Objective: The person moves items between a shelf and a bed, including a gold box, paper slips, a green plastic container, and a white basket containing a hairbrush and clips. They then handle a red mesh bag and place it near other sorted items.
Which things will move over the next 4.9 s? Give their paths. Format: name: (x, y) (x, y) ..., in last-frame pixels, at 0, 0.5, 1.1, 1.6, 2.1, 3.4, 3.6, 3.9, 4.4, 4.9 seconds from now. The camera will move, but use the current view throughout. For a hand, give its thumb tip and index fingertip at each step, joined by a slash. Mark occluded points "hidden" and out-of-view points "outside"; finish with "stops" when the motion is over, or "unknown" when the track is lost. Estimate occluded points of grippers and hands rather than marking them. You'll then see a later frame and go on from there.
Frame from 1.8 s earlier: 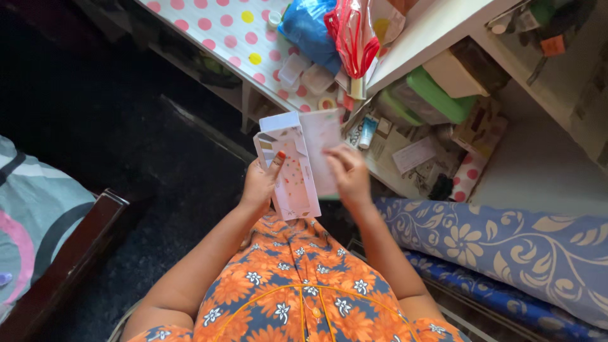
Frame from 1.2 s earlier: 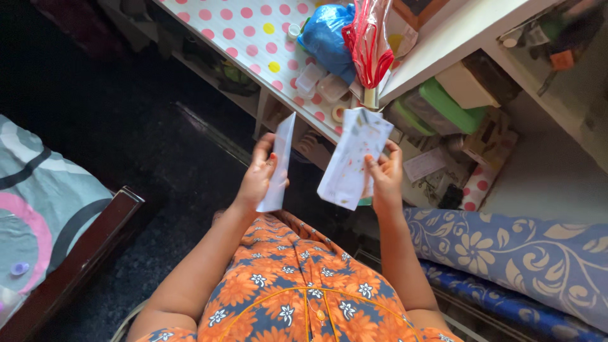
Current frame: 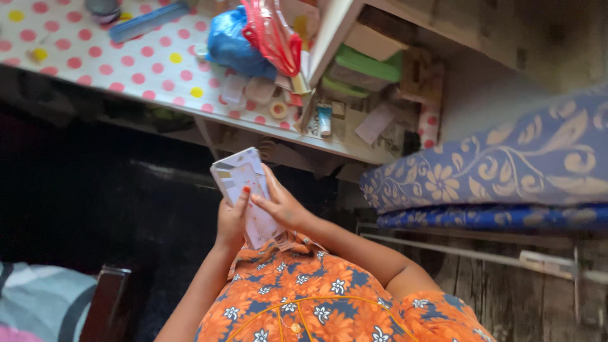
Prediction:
stack of white paper cards: (249, 197) (257, 186) (232, 192) (308, 168) (408, 114) (423, 47) (423, 47) (419, 54) (410, 67) (412, 95)
plastic box with gold lid: (380, 33) (380, 33) (380, 33) (380, 33) (380, 33) (397, 41) (396, 43) (395, 53) (390, 50) (385, 74)
left hand: (245, 187)/(253, 182) (228, 183)/(249, 174) (231, 185)/(231, 178) (310, 154)/(304, 146) (343, 115)/(343, 113) (389, 22)/(348, 42) (391, 23)/(352, 43) (383, 48)/(347, 58) (370, 32)/(354, 52) (365, 94)/(349, 102)
right hand: (256, 193)/(259, 165) (278, 183)/(281, 169) (261, 214)/(258, 187) (325, 198)/(323, 173) (412, 145)/(414, 125) (426, 66)/(420, 55) (425, 64)/(419, 53) (423, 82)/(420, 82) (414, 77)/(412, 70) (411, 131)/(408, 128)

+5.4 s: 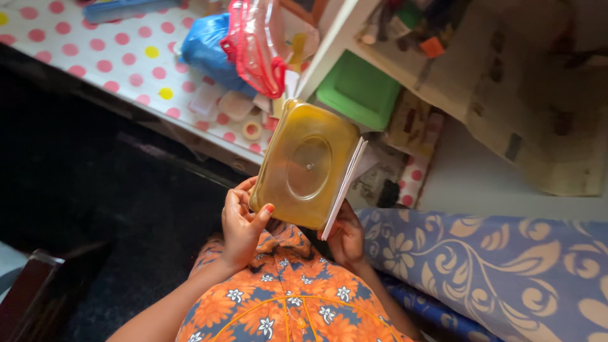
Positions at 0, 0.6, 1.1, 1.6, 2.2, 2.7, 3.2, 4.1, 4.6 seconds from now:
stack of white paper cards: (345, 188) (303, 175) (332, 193) (367, 215) (374, 201) (389, 201) (396, 206) (411, 223) (410, 228)
plastic box with gold lid: (306, 166) (251, 161) (296, 168) (346, 190) (356, 174) (350, 159) stops
tall container with opaque green lid: (359, 90) (359, 90) (359, 90) (359, 90) (359, 90) (359, 90) (372, 96) (440, 140) (454, 148)
left hand: (269, 205)/(252, 199) (223, 219)/(202, 214) (256, 211)/(237, 203) (313, 204)/(301, 195) (327, 183)/(315, 174) (331, 102)/(312, 105) (332, 92)/(313, 96) (406, 125)/(393, 130) (416, 155)/(406, 150)
right hand: (338, 217)/(330, 196) (305, 203)/(293, 183) (326, 220)/(321, 198) (354, 242)/(356, 227) (362, 228)/(366, 212) (373, 229)/(380, 213) (380, 231)/(386, 217) (391, 248)/(396, 234) (390, 252)/(397, 237)

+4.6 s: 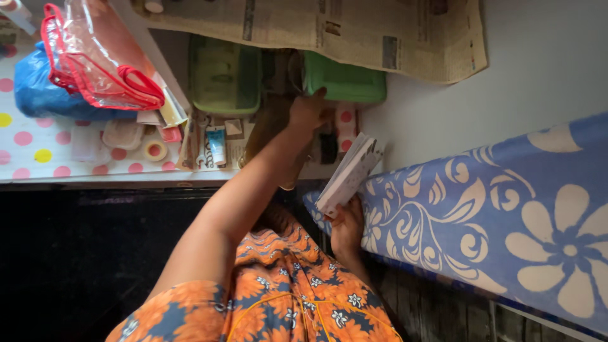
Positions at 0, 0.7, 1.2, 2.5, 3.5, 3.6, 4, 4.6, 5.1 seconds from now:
stack of white paper cards: (350, 175) (299, 148) (294, 148) (286, 145) stops
tall container with opaque green lid: (344, 79) (325, 80) stops
translucent white plastic tub: (226, 84) (222, 80) (232, 88) (231, 89) (172, 233) (183, 242) (213, 283) (219, 294) (211, 265)
translucent light green lid: (226, 76) (222, 75) (234, 85) (239, 86) (194, 223) (204, 230) (227, 267) (232, 278) (162, 311)
left hand: (331, 98)/(322, 96) (261, 119)/(248, 89) (264, 115)/(259, 94) (184, 143)/(181, 127) (218, 135)/(234, 157) (225, 151)/(240, 164) (238, 184)/(249, 180) (227, 204)/(237, 196) (191, 205)/(201, 193)
right hand: (341, 206)/(345, 188) (301, 177)/(306, 165) (297, 176)/(311, 159) (275, 62)/(288, 45) (244, 222)/(245, 215) (247, 228)/(248, 220) (166, 235)/(181, 203) (164, 238)/(177, 229) (99, 267)/(112, 245)

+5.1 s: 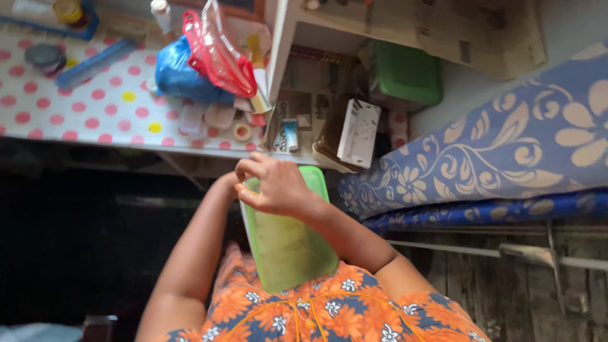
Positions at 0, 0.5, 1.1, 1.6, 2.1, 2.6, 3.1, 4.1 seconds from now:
stack of white paper cards: (359, 132) (359, 132) (359, 132) (358, 134) (346, 138) (250, 193) (245, 198) (239, 189)
translucent white plastic tub: (285, 231) (251, 215) (258, 209) (257, 202) (257, 200) (251, 197) (252, 197) (246, 187)
translucent light green lid: (289, 229) (286, 229) (439, 24) (439, 27) (439, 27) (439, 27) (439, 27) (498, 33)
left hand: (261, 184)/(268, 176) (239, 165)/(258, 157) (241, 155)/(262, 153) (242, 148)/(262, 147) (235, 148)/(256, 148) (224, 136)/(253, 143) (225, 138)/(254, 141) (218, 137)/(243, 134)
right hand: (239, 191)/(246, 179) (281, 215)/(278, 173) (411, 53)/(425, 53) (359, 146)/(379, 134) (353, 161)/(356, 145) (268, 215)/(276, 173) (382, 102)/(385, 99) (498, 78)/(507, 75)

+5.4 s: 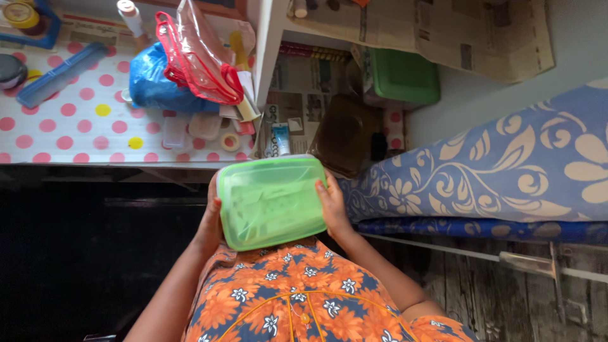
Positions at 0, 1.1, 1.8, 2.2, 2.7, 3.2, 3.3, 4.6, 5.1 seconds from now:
tall container with opaque green lid: (402, 77) (402, 77) (402, 77) (402, 77) (404, 84) (410, 84) (400, 84) (309, 71) (307, 73)
translucent white plastic tub: (274, 204) (281, 214) (283, 213) (281, 218) (272, 219) (264, 216) (265, 214) (267, 214) (271, 217)
translucent light green lid: (274, 202) (281, 213) (283, 211) (281, 216) (272, 216) (264, 213) (266, 211) (268, 212) (271, 215)
left hand: (220, 196)/(224, 170) (251, 226)/(241, 195) (246, 202)/(242, 183) (244, 187)/(249, 183) (234, 191)/(238, 183) (224, 193)/(227, 186) (225, 191)/(228, 185) (224, 196)/(228, 187) (228, 197)/(232, 189)
right hand: (318, 182)/(315, 169) (324, 185)/(315, 178) (327, 183)/(318, 177) (322, 183)/(312, 177) (415, 94)/(404, 104) (418, 97)/(411, 97) (410, 98)/(402, 98) (308, 87)/(303, 86) (317, 100)/(318, 96)

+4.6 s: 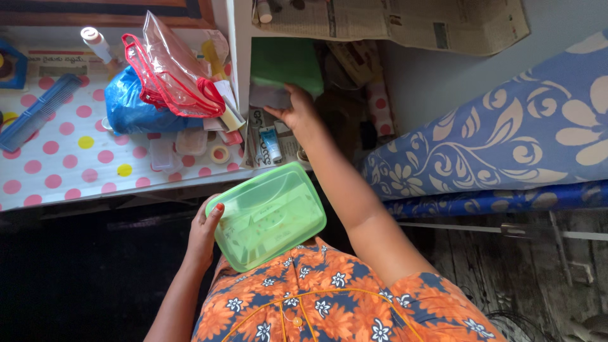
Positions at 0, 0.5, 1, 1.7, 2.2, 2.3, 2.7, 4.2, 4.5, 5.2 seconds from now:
tall container with opaque green lid: (285, 68) (284, 70) (282, 76) (287, 78) (284, 79) (283, 78) (284, 79) (284, 83) (281, 76) (263, 62)
translucent white plastic tub: (266, 219) (270, 220) (262, 218) (262, 214) (269, 216) (269, 219) (264, 221) (272, 215) (274, 216) (303, 100)
translucent light green lid: (266, 217) (270, 219) (262, 216) (262, 212) (269, 214) (269, 217) (264, 219) (272, 213) (274, 214) (303, 96)
left hand: (220, 207)/(223, 198) (224, 207)/(227, 199) (214, 208)/(219, 201) (216, 205)/(221, 198) (225, 206)/(229, 199) (224, 207)/(229, 200) (218, 212)/(222, 204) (228, 202)/(231, 194) (231, 205)/(234, 198) (267, 115)/(276, 117)
right hand: (288, 84)/(283, 84) (299, 95)/(299, 91) (339, 127)/(357, 106) (303, 107)/(290, 95) (293, 109)/(286, 104) (294, 109)/(284, 97) (309, 96)/(321, 93) (307, 104)/(308, 85) (307, 99)/(306, 80) (348, 169)/(346, 168)

